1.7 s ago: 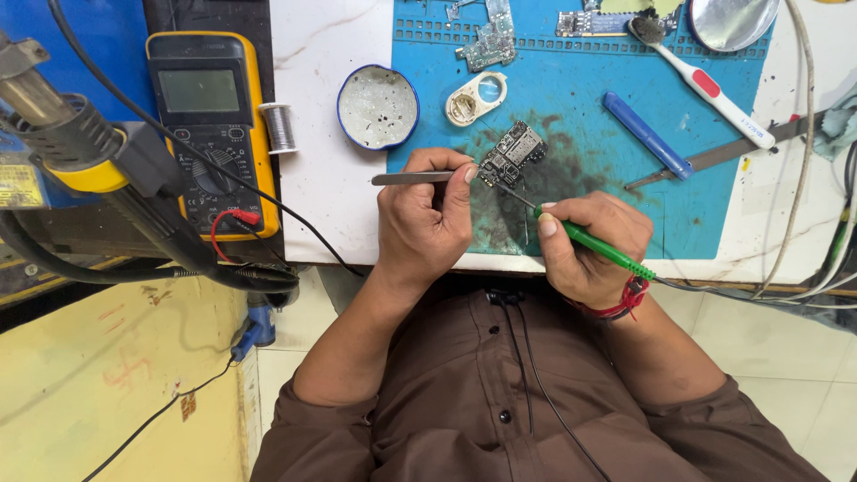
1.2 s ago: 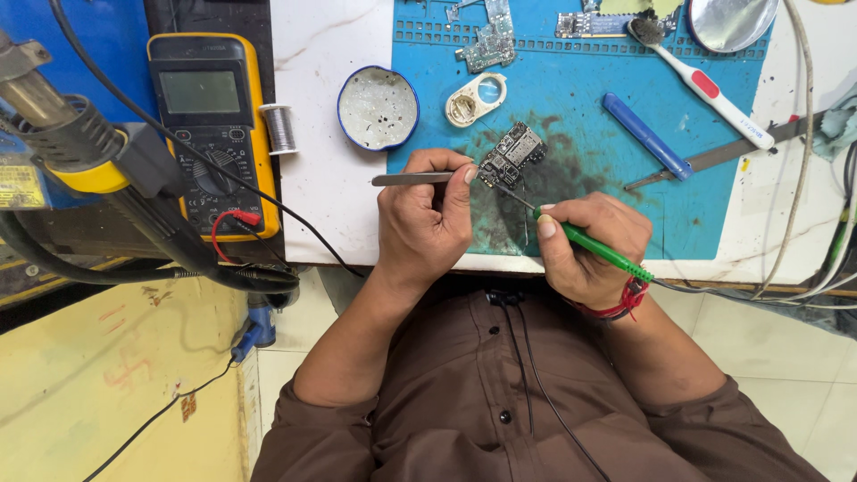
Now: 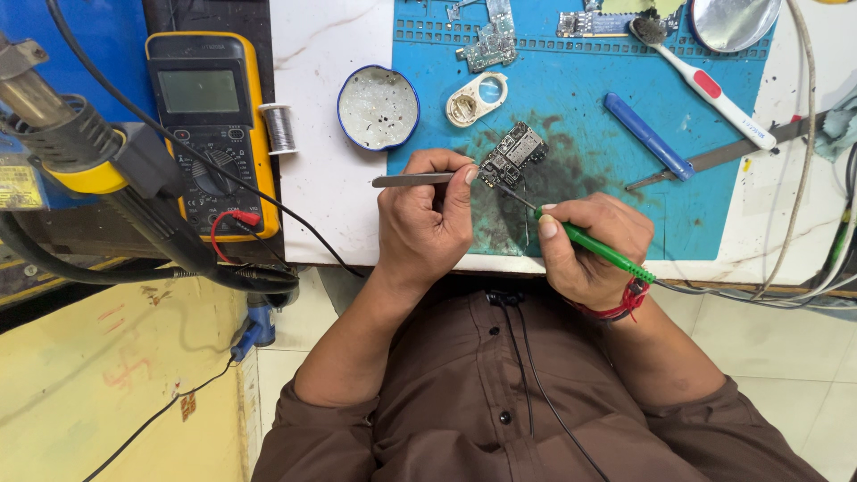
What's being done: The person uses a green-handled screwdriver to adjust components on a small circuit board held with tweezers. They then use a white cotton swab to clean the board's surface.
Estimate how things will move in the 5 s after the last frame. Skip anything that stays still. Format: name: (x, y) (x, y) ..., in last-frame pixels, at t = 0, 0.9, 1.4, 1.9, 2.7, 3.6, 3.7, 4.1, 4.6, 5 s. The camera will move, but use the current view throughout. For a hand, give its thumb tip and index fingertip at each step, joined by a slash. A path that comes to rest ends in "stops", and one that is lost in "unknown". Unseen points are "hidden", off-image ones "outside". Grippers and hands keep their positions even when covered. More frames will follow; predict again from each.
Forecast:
green-handled soldering iron: (576, 234) (576, 234) (576, 233) (576, 233) (576, 233) (576, 233) (575, 233) (574, 233) (588, 221) (551, 204)
small black circuit board: (513, 154) (513, 154) (513, 154) (513, 154) (513, 154) (513, 154) (513, 154) (513, 154) (513, 154) (505, 181)
left hand: (472, 166)/(466, 168) (471, 166)/(467, 168) (471, 166)/(466, 166) (471, 165)/(466, 167) (471, 165)/(466, 167) (470, 166)/(466, 168) (470, 166)/(466, 168) (471, 166)/(465, 168) (470, 166)/(465, 166) (457, 164)/(450, 161)
right hand: (546, 214)/(552, 212) (546, 212)/(552, 213) (546, 213)/(551, 211) (548, 212)/(551, 212) (546, 212)/(552, 211) (545, 212)/(551, 210) (545, 212)/(551, 210) (545, 211)/(551, 212) (559, 197)/(561, 178) (512, 208)/(531, 161)

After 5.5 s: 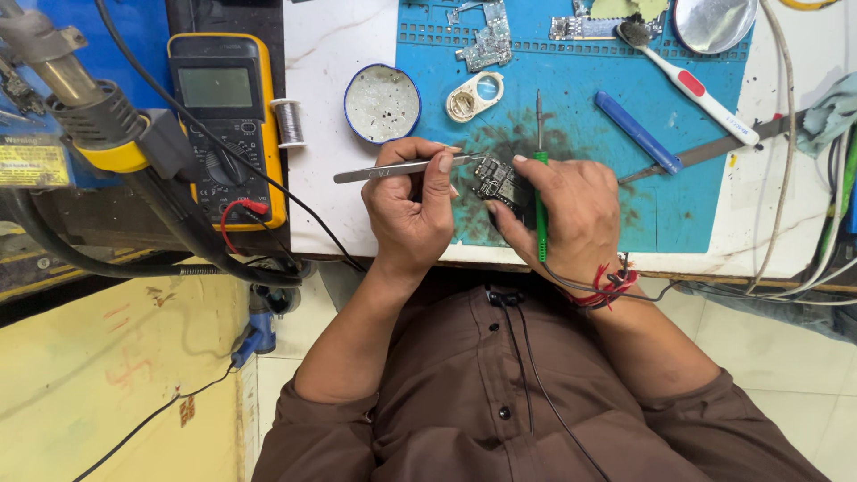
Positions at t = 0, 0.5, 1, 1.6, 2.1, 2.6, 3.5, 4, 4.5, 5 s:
green-handled soldering iron: (541, 190) (569, 179) (568, 219) (565, 220) (565, 219) (561, 221) stops
left hand: (446, 155)/(440, 150) (455, 153)/(449, 147) (462, 151)/(457, 151) stops
right hand: (496, 205)/(518, 159) (550, 189)/(575, 145) (546, 203)/(559, 198) (539, 205)/(550, 201) (538, 207)/(549, 203) stops

